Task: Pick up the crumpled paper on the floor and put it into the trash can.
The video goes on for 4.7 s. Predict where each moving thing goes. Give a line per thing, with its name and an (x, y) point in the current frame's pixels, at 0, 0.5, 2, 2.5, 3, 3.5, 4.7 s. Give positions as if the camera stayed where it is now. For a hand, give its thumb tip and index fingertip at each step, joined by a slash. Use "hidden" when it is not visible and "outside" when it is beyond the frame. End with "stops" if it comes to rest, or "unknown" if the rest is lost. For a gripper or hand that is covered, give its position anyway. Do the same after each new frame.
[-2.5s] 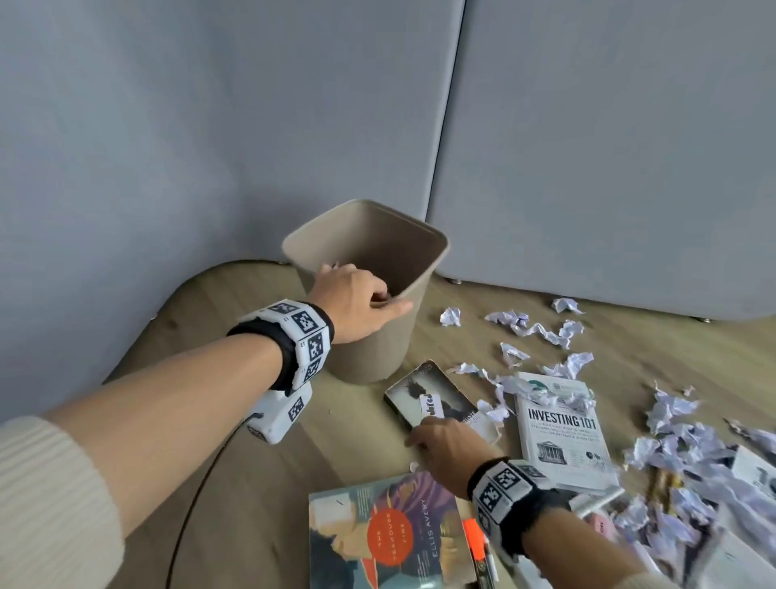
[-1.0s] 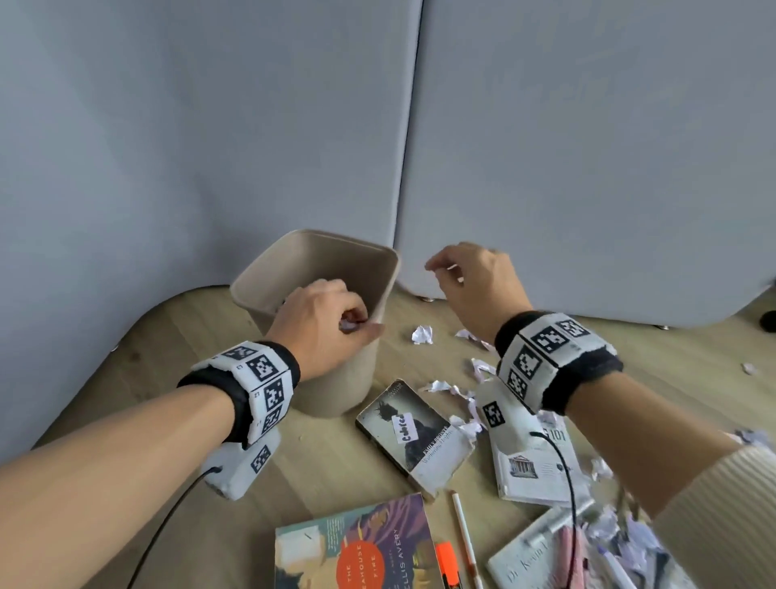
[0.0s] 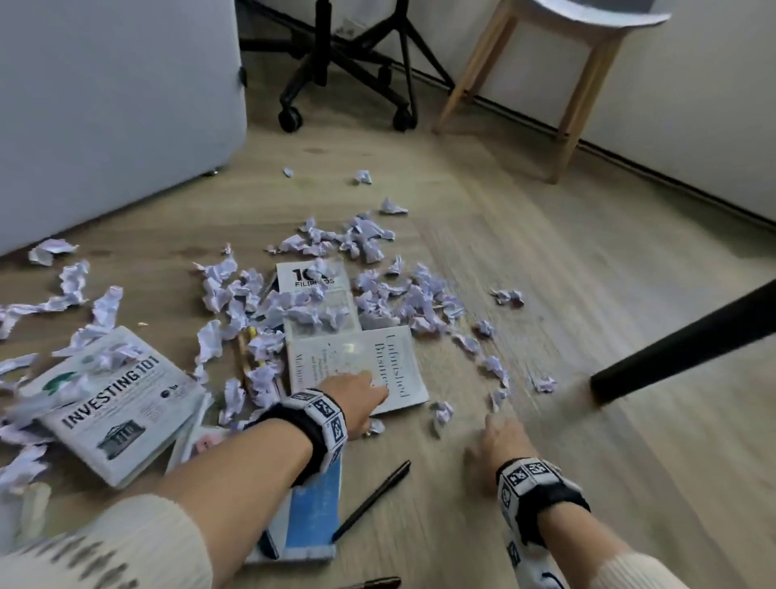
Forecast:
handful of crumpled white paper: (378, 300) (378, 300) (395, 288) (382, 290) (374, 296) (166, 248) hidden
handful of crumpled white paper: (441, 415) (448, 413) (505, 297) (410, 300) (429, 337) (253, 208) hidden
left hand: (375, 419)/(372, 400) (394, 421)/(395, 423) (408, 291)/(397, 308) (407, 309)/(398, 293) (374, 303)/(369, 309) (160, 261)/(128, 260) unknown
right hand: (467, 438)/(485, 416) (430, 410)/(451, 397) (502, 289)/(514, 288) (403, 304)/(398, 304) (426, 321)/(430, 321) (241, 206)/(257, 214) unknown

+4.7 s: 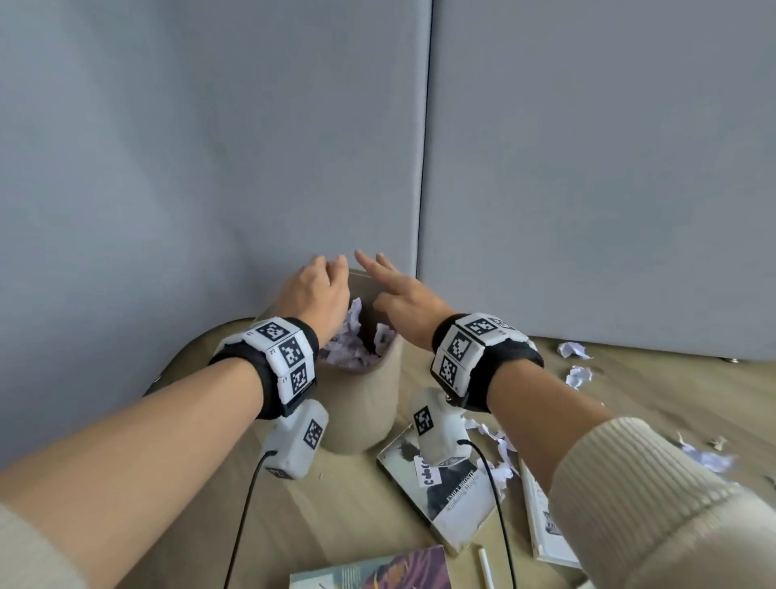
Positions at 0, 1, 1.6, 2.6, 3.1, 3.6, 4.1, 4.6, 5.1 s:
handful of crumpled white paper: hidden outside outside outside (704, 528) (692, 524) (696, 483) (737, 515) (722, 489)
handful of crumpled white paper: hidden outside outside outside outside outside outside (766, 556) outside
left hand: (339, 254)/(333, 279) outside outside outside (701, 527)/(661, 534) (669, 531)/(688, 525) (680, 488)/(688, 463) (717, 538)/(720, 522) (723, 501)/(696, 484)
right hand: (384, 300)/(355, 253) outside outside outside outside outside (765, 556)/outside (775, 581)/(746, 521) outside

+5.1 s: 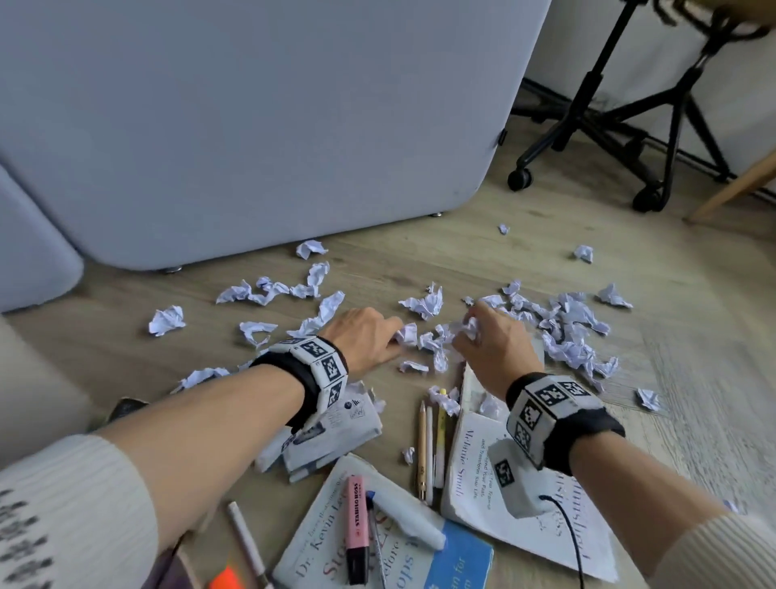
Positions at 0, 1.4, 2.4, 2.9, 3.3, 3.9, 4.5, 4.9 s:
handful of crumpled white paper: (222, 390) (222, 390) (214, 319) (181, 306) (237, 296) (251, 305) stops
handful of crumpled white paper: (278, 366) (278, 366) (301, 310) (297, 313) (347, 297) (304, 277) (298, 296) (306, 292)
left hand: (408, 341)/(387, 337) (34, 273)/(32, 270) (217, 321)/(202, 354) (194, 321)/(200, 290) (277, 324)/(246, 275) (261, 330)/(248, 325) stops
right hand: (457, 333)/(466, 328) (229, 310)/(219, 308) (280, 304)/(308, 294) (295, 317)/(302, 322) (344, 302)/(349, 306) (312, 278)/(295, 244) (289, 309)/(299, 292) (313, 298)/(305, 283)

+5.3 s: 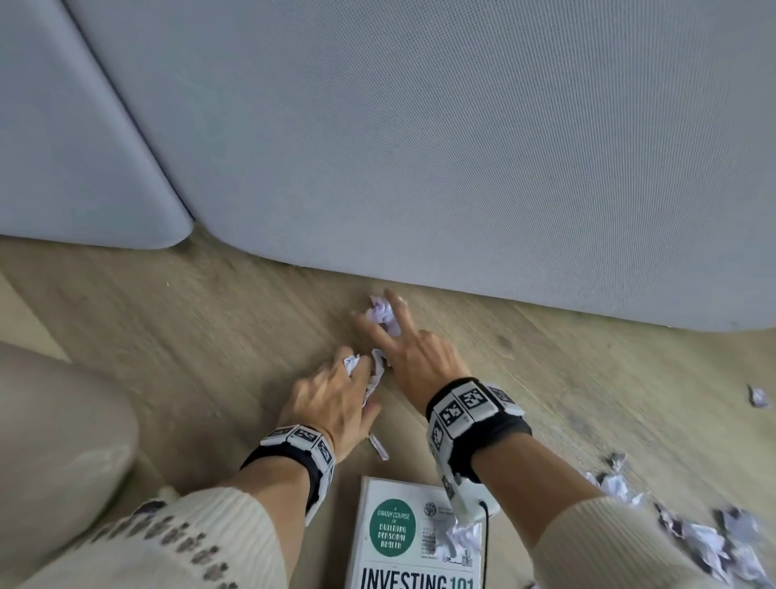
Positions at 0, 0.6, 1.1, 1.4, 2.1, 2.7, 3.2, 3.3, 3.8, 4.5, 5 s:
handful of crumpled white paper: (361, 367) (361, 362) (385, 397) (400, 411) hidden outside hidden hidden hidden hidden hidden
handful of crumpled white paper: (390, 325) (509, 443) (536, 554) (521, 576) hidden outside hidden hidden hidden hidden hidden
handful of crumpled white paper: hidden (467, 546) (467, 546) (467, 546) (467, 546) (467, 546) (467, 546) (467, 546) (481, 583) outside outside
left hand: (374, 399)/(362, 376) (366, 392)/(387, 346) (409, 445)/(387, 387) (405, 435)/(393, 413) unknown
right hand: (402, 343)/(361, 308) (503, 439)/(499, 436) (528, 551)/(531, 503) (509, 581)/(517, 565) unknown

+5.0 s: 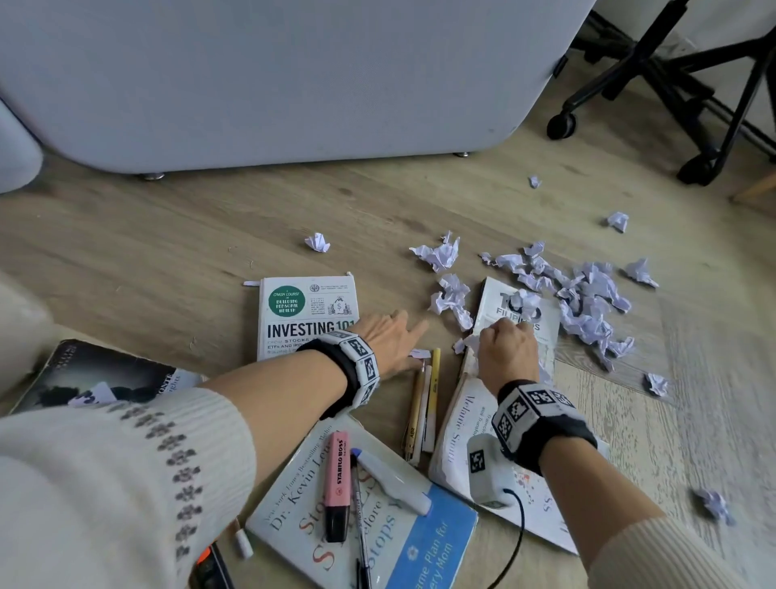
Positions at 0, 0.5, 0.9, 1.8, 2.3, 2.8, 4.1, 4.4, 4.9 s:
handful of crumpled white paper: (410, 346) (374, 337) (374, 348) (450, 303) (463, 294) (456, 326) (498, 409) (495, 407) (475, 340)
handful of crumpled white paper: (483, 340) (468, 344) (540, 345) (566, 360) (571, 335) (519, 295) outside outside (645, 347)
left hand: (421, 357)/(408, 331) (378, 339)/(374, 340) (376, 351)/(373, 347) (457, 320)/(447, 325) (458, 322)/(463, 311) (464, 327)/(464, 321) (505, 411)/(517, 403) (501, 412)/(507, 409) (478, 344)/(488, 346)
right hand: (495, 327)/(491, 335) (457, 339)/(467, 334) (554, 336)/(548, 328) (567, 375)/(565, 371) (540, 328)/(562, 340) (506, 297)/(519, 286) outside outside (649, 345)/(646, 341)

